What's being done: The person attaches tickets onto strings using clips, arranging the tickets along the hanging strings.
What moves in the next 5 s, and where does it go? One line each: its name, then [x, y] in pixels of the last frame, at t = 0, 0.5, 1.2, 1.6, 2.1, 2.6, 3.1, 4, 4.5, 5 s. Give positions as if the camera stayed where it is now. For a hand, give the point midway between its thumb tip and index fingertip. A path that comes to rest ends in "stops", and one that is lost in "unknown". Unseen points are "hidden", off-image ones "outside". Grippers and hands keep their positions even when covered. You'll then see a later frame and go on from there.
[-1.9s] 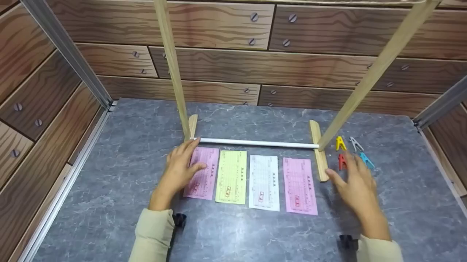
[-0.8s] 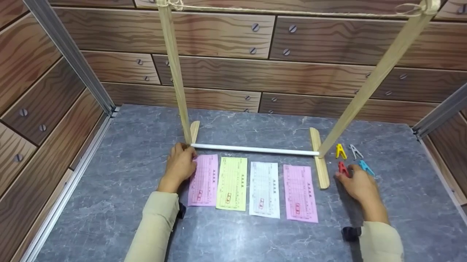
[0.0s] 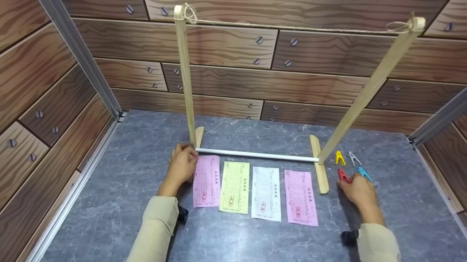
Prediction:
pink ticket: [207, 181] [208, 174] [208, 160] [208, 150] [215, 126] [220, 94] [224, 61] [224, 61] [229, 60] [227, 63]
red clip: [344, 176] [343, 174] [346, 164] [351, 153] [358, 142] [361, 136] [359, 134] [354, 132] [345, 116] [309, 74]
left hand: [204, 161] [205, 151] [205, 141] [206, 130] [209, 103] [211, 67] [212, 28] [213, 28] [216, 30] [215, 35]
right hand: [348, 185] [349, 177] [353, 157] [354, 153] [365, 142] [367, 137] [363, 134] [358, 133] [351, 117] [314, 77]

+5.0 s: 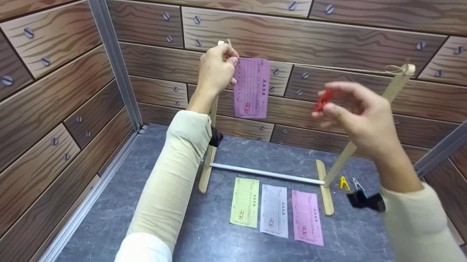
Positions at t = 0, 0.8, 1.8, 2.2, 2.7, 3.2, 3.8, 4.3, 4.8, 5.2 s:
pink ticket: [252, 88] [246, 87] [242, 89] [242, 90] [244, 98] [249, 91] stops
red clip: [323, 100] [275, 49] [251, 57] [251, 57] [250, 63] stops
left hand: [244, 65] [243, 65] [243, 65] [243, 66] [243, 65] [238, 91] [238, 130] [244, 169] [242, 182] [242, 181]
right hand: [327, 104] [278, 49] [255, 56] [260, 52] [315, 65] [362, 100] [371, 149] [353, 180] [347, 187] [346, 189]

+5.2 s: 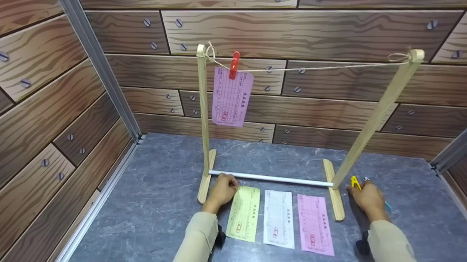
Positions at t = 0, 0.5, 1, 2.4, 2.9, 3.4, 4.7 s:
yellow-green ticket: [244, 214] [245, 212] [245, 210] [260, 177] [276, 131] [278, 111] [278, 106]
yellow clip: [355, 183] [357, 183] [356, 177] [376, 140] [364, 131] [357, 124] [332, 87]
left hand: [243, 188] [242, 187] [244, 184] [259, 153] [269, 108] [269, 80] [269, 81]
right hand: [358, 190] [364, 190] [362, 180] [384, 143] [370, 128] [364, 124] [339, 89]

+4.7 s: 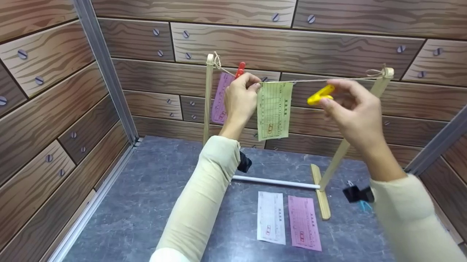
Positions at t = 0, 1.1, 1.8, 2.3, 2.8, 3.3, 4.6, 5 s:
yellow clip: [321, 95] [279, 79] [277, 80] [274, 82] stops
left hand: [266, 89] [266, 90] [266, 91] [264, 88] [265, 110] [266, 141] [266, 195] [265, 199]
right hand: [327, 97] [286, 80] [280, 79] [317, 81] [364, 108] [372, 158] [369, 211] [368, 210]

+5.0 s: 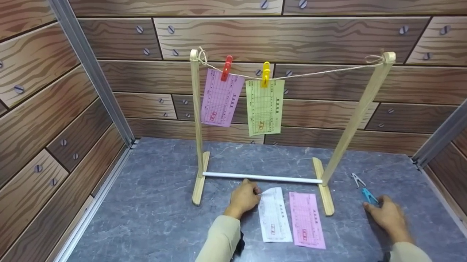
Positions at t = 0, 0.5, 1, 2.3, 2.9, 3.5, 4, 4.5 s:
blue clip: [370, 196] [371, 197] [374, 202] [342, 202] [338, 201] [337, 200] stops
right hand: [374, 203] [376, 205] [382, 206] [349, 197] [348, 196] [348, 194] stops

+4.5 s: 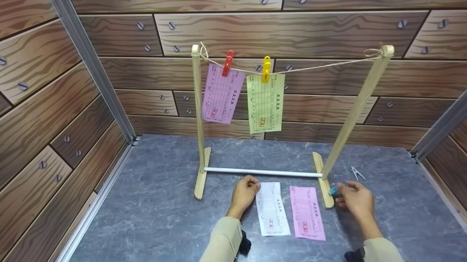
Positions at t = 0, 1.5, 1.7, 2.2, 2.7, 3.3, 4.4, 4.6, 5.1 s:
white ticket: [272, 209] [301, 157] [306, 145] [312, 107] [309, 100] [310, 102] [307, 106] [306, 105] [307, 102]
blue clip: [334, 191] [345, 128] [346, 113] [344, 75] [336, 57] [322, 55] [308, 71] stops
left hand: [265, 186] [293, 134] [297, 121] [300, 84] [300, 75] [300, 79] [299, 82] [299, 82] [295, 79]
right hand: [345, 185] [353, 125] [354, 111] [349, 74] [341, 55] [329, 55] [312, 70] [311, 69] [349, 66]

